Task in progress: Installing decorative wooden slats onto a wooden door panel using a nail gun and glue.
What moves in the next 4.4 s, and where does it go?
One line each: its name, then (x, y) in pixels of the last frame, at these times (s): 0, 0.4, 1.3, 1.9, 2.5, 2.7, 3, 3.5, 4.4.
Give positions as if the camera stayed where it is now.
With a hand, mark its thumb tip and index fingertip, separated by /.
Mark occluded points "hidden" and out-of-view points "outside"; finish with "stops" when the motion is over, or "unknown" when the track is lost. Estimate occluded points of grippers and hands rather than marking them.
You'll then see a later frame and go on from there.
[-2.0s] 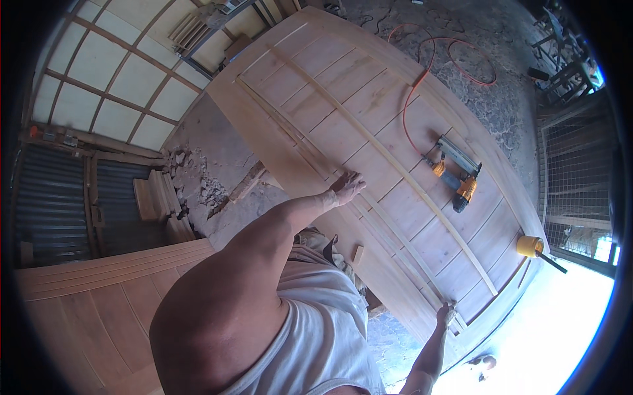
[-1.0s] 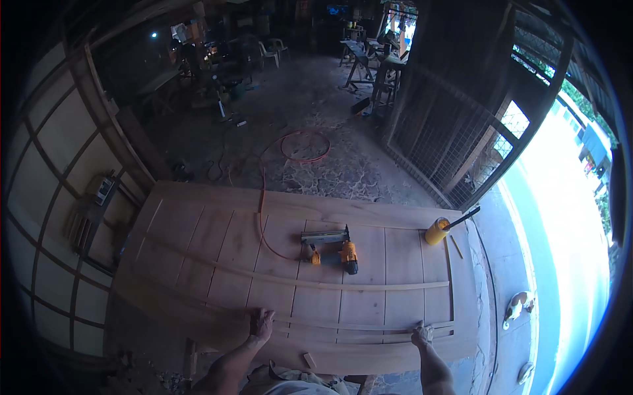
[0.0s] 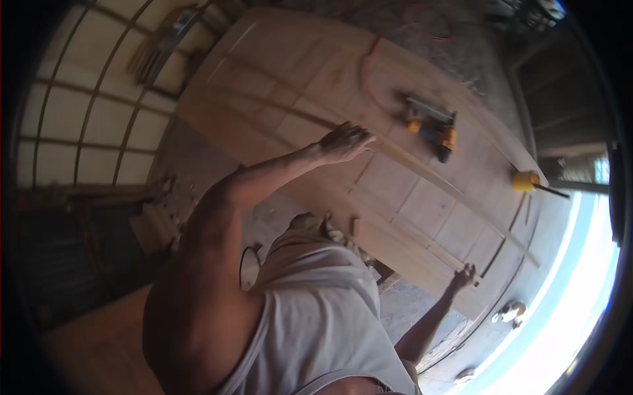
long thin wooden slat: (364, 139) (374, 107) (281, 189) (279, 101) (323, 175) (329, 175) (331, 165) (347, 172) (378, 196)
left hand: (361, 149)/(366, 139) (372, 113)/(374, 98) (277, 215)/(272, 214) (279, 71)/(283, 82) (327, 158)/(329, 167) (349, 173)/(349, 183) (351, 173)/(347, 182) (342, 173)/(341, 170) (325, 169)/(330, 158)
right hand: (466, 258)/(471, 258) (408, 234)/(413, 230) (275, 199)/(275, 203) (295, 186)/(306, 177) (448, 277)/(455, 276) (470, 267)/(476, 264) (469, 258)/(475, 253) (461, 268)/(460, 259) (449, 247)/(458, 243)

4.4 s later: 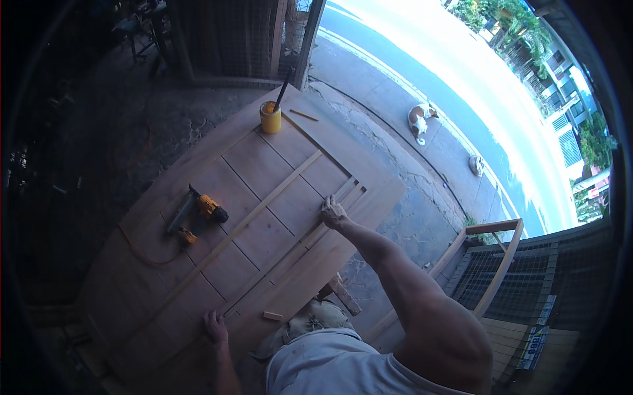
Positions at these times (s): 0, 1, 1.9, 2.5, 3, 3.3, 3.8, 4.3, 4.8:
long thin wooden slat: (247, 288) (243, 293) (243, 293) (243, 293) (219, 313) (226, 320) (248, 326) (248, 321) (258, 311)
small wooden block: (272, 316) (272, 316) (272, 316) (272, 316) (272, 316) (272, 316) (272, 316) (274, 316) (246, 245)
left hand: (222, 318)/(213, 311) outside (256, 337)/(248, 335) (233, 338)/(223, 333) (214, 321)/(212, 315) (220, 331)/(217, 328) (240, 340)/(236, 333) (237, 334)/(236, 329) (251, 332)/(246, 324)
right hand: (324, 213)/(323, 201) (344, 309)/(344, 298) (346, 296)/(347, 290) (296, 253)/(291, 246) (287, 252)/(285, 244) (298, 257)/(298, 250) (295, 295)/(293, 287) (279, 321)/(280, 311) (245, 260)/(251, 250)

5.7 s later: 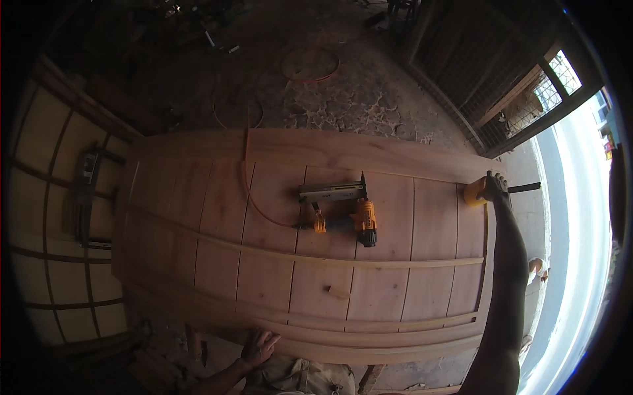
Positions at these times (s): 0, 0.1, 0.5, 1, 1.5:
yellow glue container: (478, 192) (471, 191) (418, 250) (352, 292) (366, 292)
dark flat glue applicator stick: (523, 188) (515, 190) (481, 245) (422, 306) (414, 335)
left hand: (271, 346)/(277, 337) (273, 346)/(279, 336) (292, 342)/(290, 322) (358, 307)/(358, 274) (366, 305)/(371, 278)
right hand: (472, 200)/(483, 172) (473, 200)/(482, 176) (413, 260)/(428, 230) (368, 304)/(378, 281) (377, 312)/(379, 308)

